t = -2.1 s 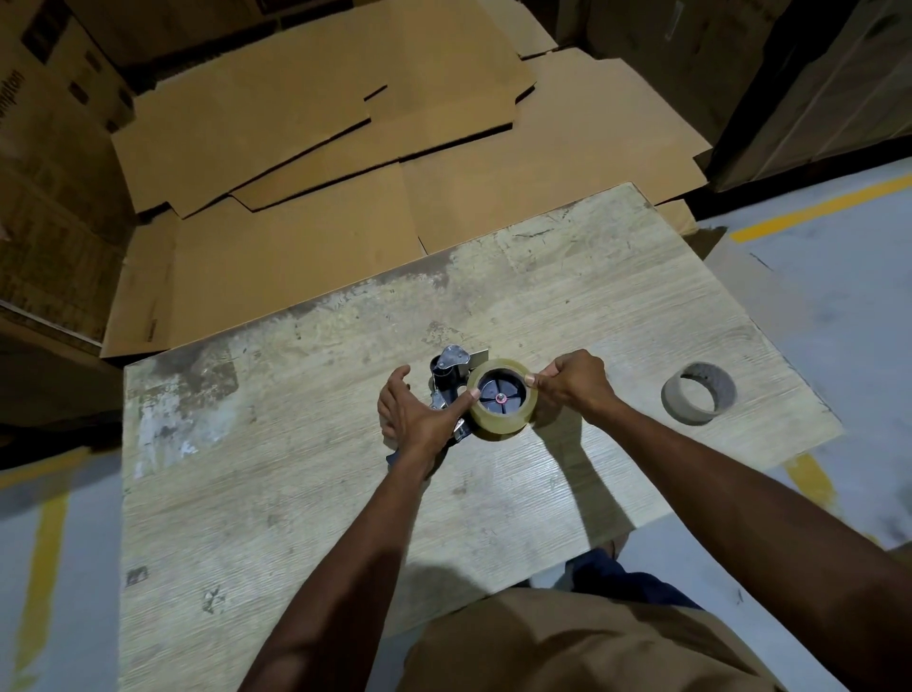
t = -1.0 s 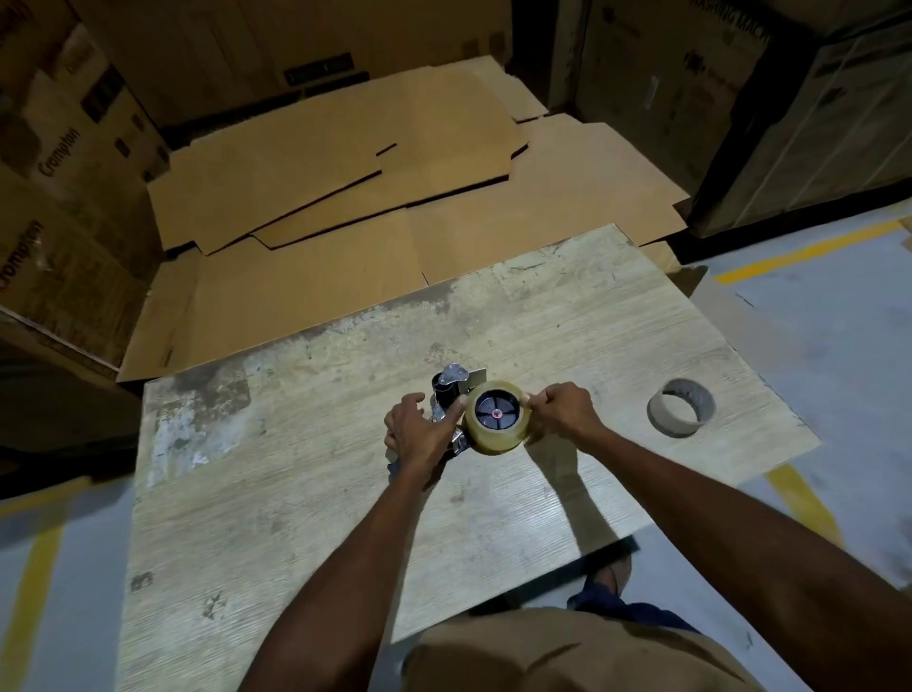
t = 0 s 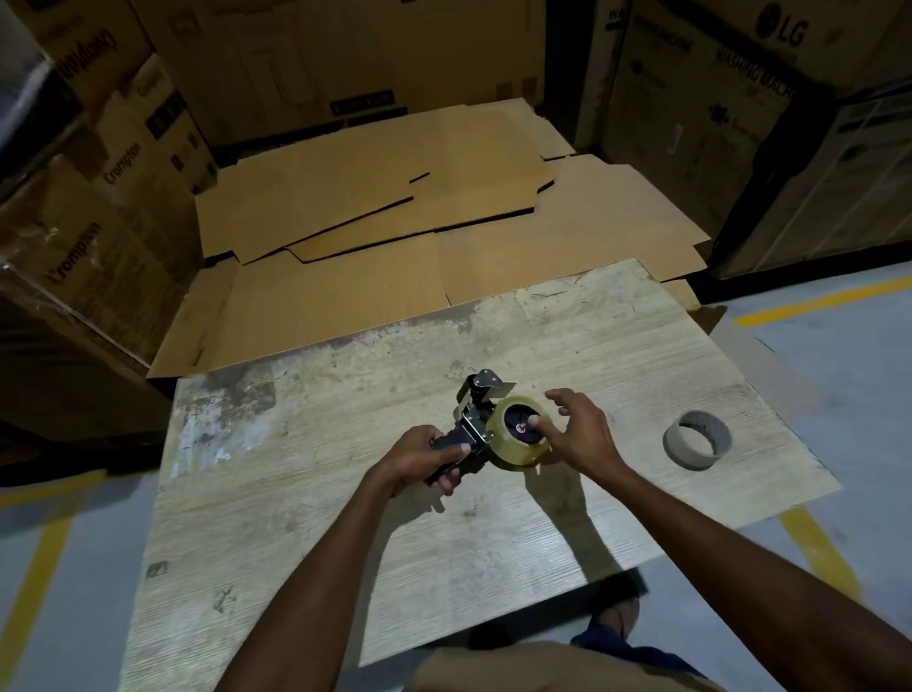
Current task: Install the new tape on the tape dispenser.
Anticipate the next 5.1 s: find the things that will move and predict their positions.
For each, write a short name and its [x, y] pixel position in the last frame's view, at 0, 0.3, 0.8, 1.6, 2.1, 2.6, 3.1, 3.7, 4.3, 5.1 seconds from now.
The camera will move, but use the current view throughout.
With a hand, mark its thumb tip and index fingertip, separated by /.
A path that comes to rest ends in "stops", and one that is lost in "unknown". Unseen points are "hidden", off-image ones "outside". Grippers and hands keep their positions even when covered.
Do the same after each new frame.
black handheld tape dispenser: [475, 428] [492, 385] [511, 352] [518, 360] [522, 353] [518, 350] [493, 388] [488, 449] [484, 458] [492, 454]
yellowish clear tape roll: [519, 429] [520, 403] [534, 357] [553, 384] [549, 376] [547, 375] [545, 393] [537, 454] stops
left hand: [468, 452]/[449, 455] [480, 423]/[463, 409] [499, 400]/[481, 378] [476, 383]/[475, 365] [482, 378]/[468, 347] [475, 365]/[459, 340] [440, 398]/[430, 383] [442, 455]/[437, 452] [441, 463]/[443, 469] [484, 445]/[481, 438]
right hand: [532, 420]/[547, 395] [574, 374]/[574, 373] [559, 356]/[560, 356] [537, 342]/[540, 347] [541, 340]/[538, 345] [539, 353]/[545, 342] [574, 376]/[578, 360] [542, 450]/[556, 416] [512, 486]/[538, 406] [528, 499]/[536, 407]

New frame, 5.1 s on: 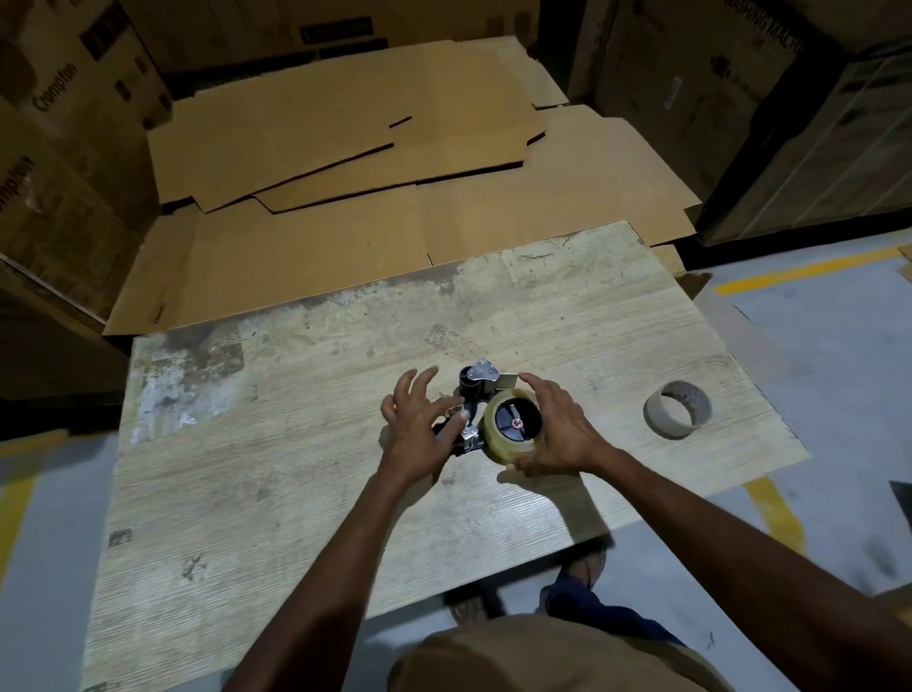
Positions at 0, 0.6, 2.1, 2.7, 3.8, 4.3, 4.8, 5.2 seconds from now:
black handheld tape dispenser: [473, 422] [475, 425] [483, 426] [491, 423] [500, 427] stops
yellowish clear tape roll: [514, 425] [521, 413] [524, 398] [525, 389] stops
left hand: [464, 414]/[462, 406] [492, 419]/[487, 400] [491, 405]/[484, 413] [484, 396]/[478, 403] [510, 413]/[498, 409] [507, 409]/[497, 410] [495, 403]/[490, 407] [493, 401]/[488, 403]
right hand: [508, 468]/[519, 375] [523, 454]/[529, 361] [527, 440]/[533, 347] [519, 426]/[534, 345] [524, 422]/[533, 343] [536, 426]/[530, 342] [541, 412]/[531, 338] [540, 362]/[539, 365]

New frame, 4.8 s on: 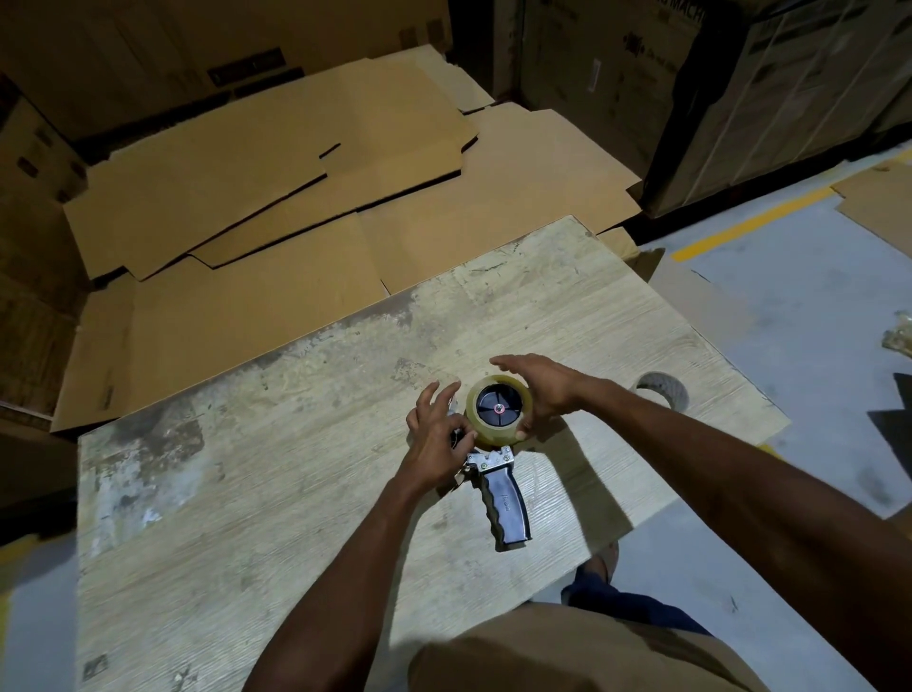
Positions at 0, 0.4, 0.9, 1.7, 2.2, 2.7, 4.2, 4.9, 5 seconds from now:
black handheld tape dispenser: [486, 458] [488, 459] [486, 463] [484, 470] [481, 472] [480, 469] [494, 468] [493, 489] [493, 488]
yellowish clear tape roll: [499, 410] [498, 411] [495, 413] [488, 419] [479, 421] [472, 419] [487, 433] [479, 440] [480, 439]
left hand: [474, 433]/[469, 438] [471, 431]/[467, 434] [464, 437]/[462, 439] [459, 448]/[457, 451] [458, 460]/[453, 462] [457, 460]/[451, 464] [463, 457]/[457, 470] [474, 480]/[461, 478] [472, 477]/[462, 482]
right hand: [521, 435]/[497, 358] [511, 382]/[511, 384] [504, 383]/[508, 384] [503, 431]/[501, 386] [496, 439]/[486, 383] [502, 441]/[496, 395] [512, 497]/[513, 474] [505, 521]/[515, 470] [506, 519]/[518, 471]

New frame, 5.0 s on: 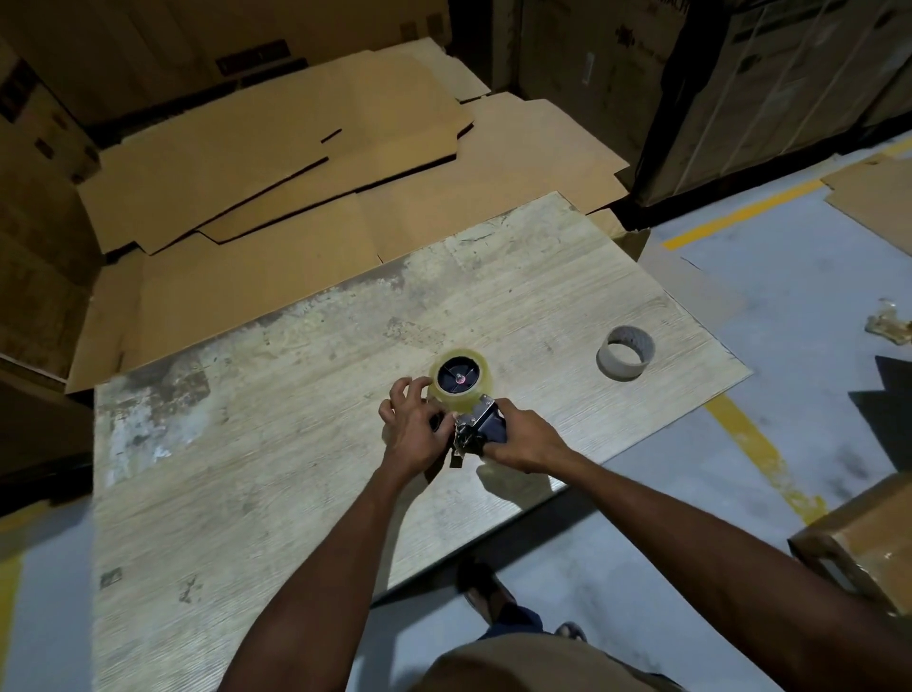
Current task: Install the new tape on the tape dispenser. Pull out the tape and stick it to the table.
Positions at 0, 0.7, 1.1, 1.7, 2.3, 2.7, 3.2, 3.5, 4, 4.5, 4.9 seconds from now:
black handheld tape dispenser: [472, 424] [475, 375] [502, 297] [479, 345] [487, 387] [496, 387] [507, 388] [506, 388] [501, 385] [500, 382] [498, 377]
yellowish clear tape roll: [460, 378] [465, 339] [514, 285] [471, 339] [471, 387] [485, 395] [494, 393] [493, 394] [485, 392] [483, 391] [477, 388]
left hand: [454, 415]/[444, 421] [450, 371]/[449, 380] [443, 312]/[436, 320] [418, 295]/[401, 301] [410, 349]/[400, 361] [429, 356]/[424, 367] [450, 352]/[445, 363] [452, 354]/[454, 364] [445, 356]/[445, 365] [455, 345]/[434, 311] [431, 336]/[412, 328]
right hand: [482, 447]/[495, 409] [493, 402]/[501, 401] [531, 317]/[535, 321] [512, 368]/[515, 378] [520, 407]/[522, 418] [541, 410]/[542, 414] [528, 373]/[537, 417] [527, 368]/[536, 416] [507, 364]/[534, 414] [502, 363]/[528, 412] [501, 370]/[521, 418]

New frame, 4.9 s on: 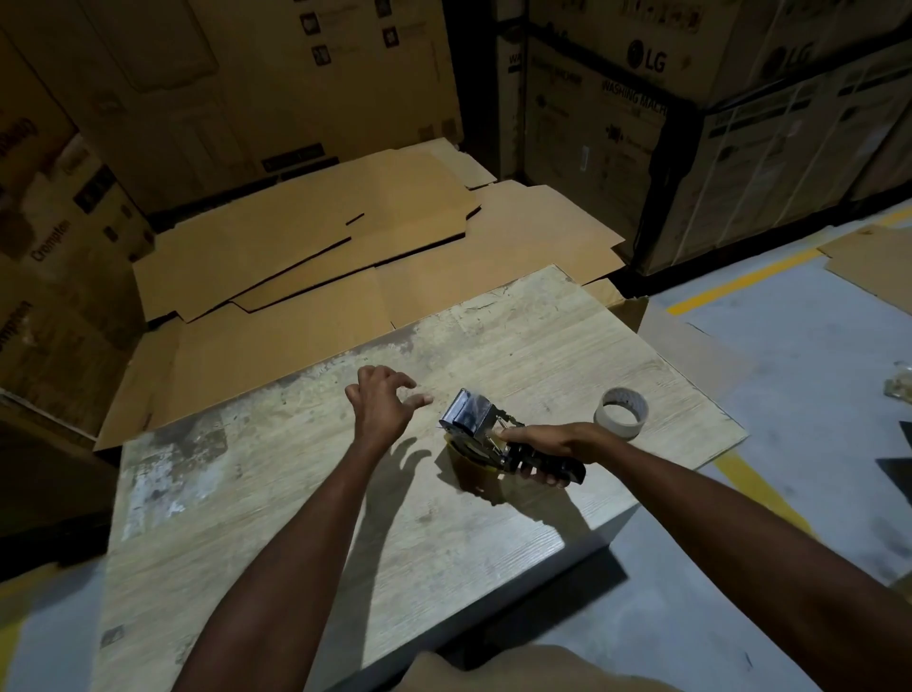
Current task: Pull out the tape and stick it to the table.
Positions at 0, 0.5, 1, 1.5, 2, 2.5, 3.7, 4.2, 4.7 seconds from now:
black handheld tape dispenser: [494, 435] [478, 423] [473, 426] [470, 482] [470, 503] [456, 482] [463, 518] [477, 542] [468, 613]
yellowish clear tape roll: [475, 445] [463, 438] [461, 435] [479, 430] [466, 451] [461, 429] [447, 435] [456, 464] [455, 531]
left hand: [432, 395]/[415, 388] [398, 401]/[408, 386] [372, 421]/[372, 405] [330, 470]/[328, 453] [326, 515]/[322, 497] [329, 471]/[338, 508] [388, 496]/[390, 506] [416, 529]/[407, 539] [404, 553]/[406, 575]
right hand: [497, 428]/[517, 476] [484, 428]/[490, 455] [474, 434]/[473, 447] [492, 454]/[485, 510] [498, 480]/[505, 524] [497, 463]/[459, 509] [504, 504]/[490, 539] [503, 527]/[500, 589] [482, 610]/[483, 650]

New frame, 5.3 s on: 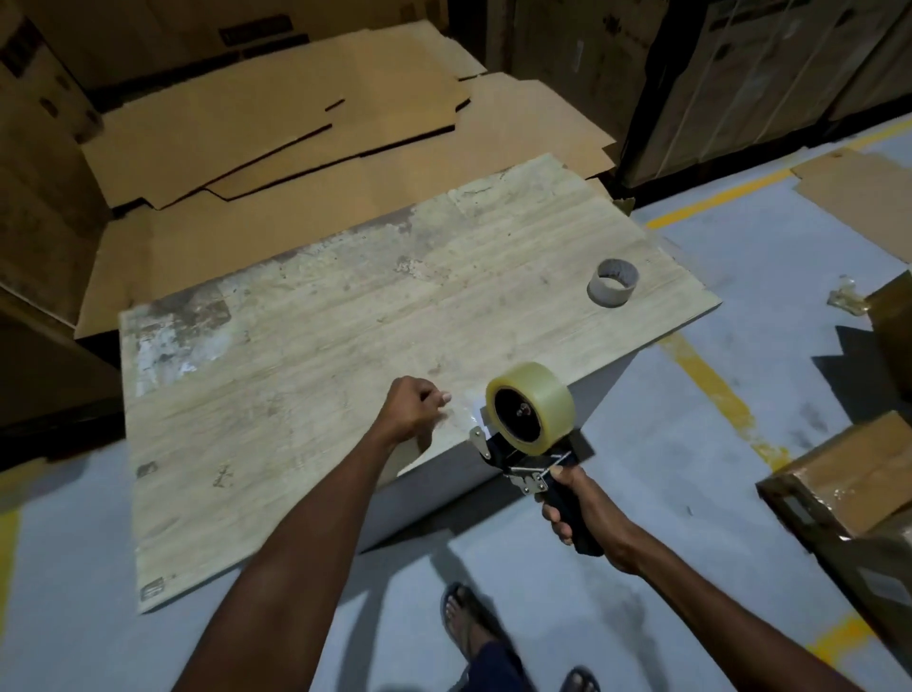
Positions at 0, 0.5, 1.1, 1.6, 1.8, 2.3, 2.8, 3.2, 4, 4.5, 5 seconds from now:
black handheld tape dispenser: [524, 464] [531, 505] [520, 499] [515, 496] [516, 506] [509, 501] [493, 492] [492, 497] [581, 465] [508, 317] [494, 297]
yellowish clear tape roll: [529, 408] [530, 456] [518, 449] [517, 445] [519, 456] [506, 452] [502, 448] [515, 457] [622, 423] [532, 277] [515, 270]
left hand: [434, 397]/[426, 418] [465, 409]/[458, 423] [451, 440]/[461, 409] [447, 456]/[463, 412] [437, 459]/[460, 413] [437, 457]/[451, 411] [436, 454]/[450, 410] [440, 452]/[450, 410] [436, 458]/[446, 407] [446, 457]/[427, 385] [448, 455]/[429, 384]
right hand: [550, 466]/[541, 504] [540, 517]/[534, 540] [532, 509]/[523, 535] [524, 500]/[524, 544] [531, 512]/[523, 545] [527, 507]/[515, 540] [504, 499]/[497, 533] [511, 505]/[477, 530] [610, 479]/[560, 494] [539, 312]/[490, 348] [525, 295]/[480, 318]

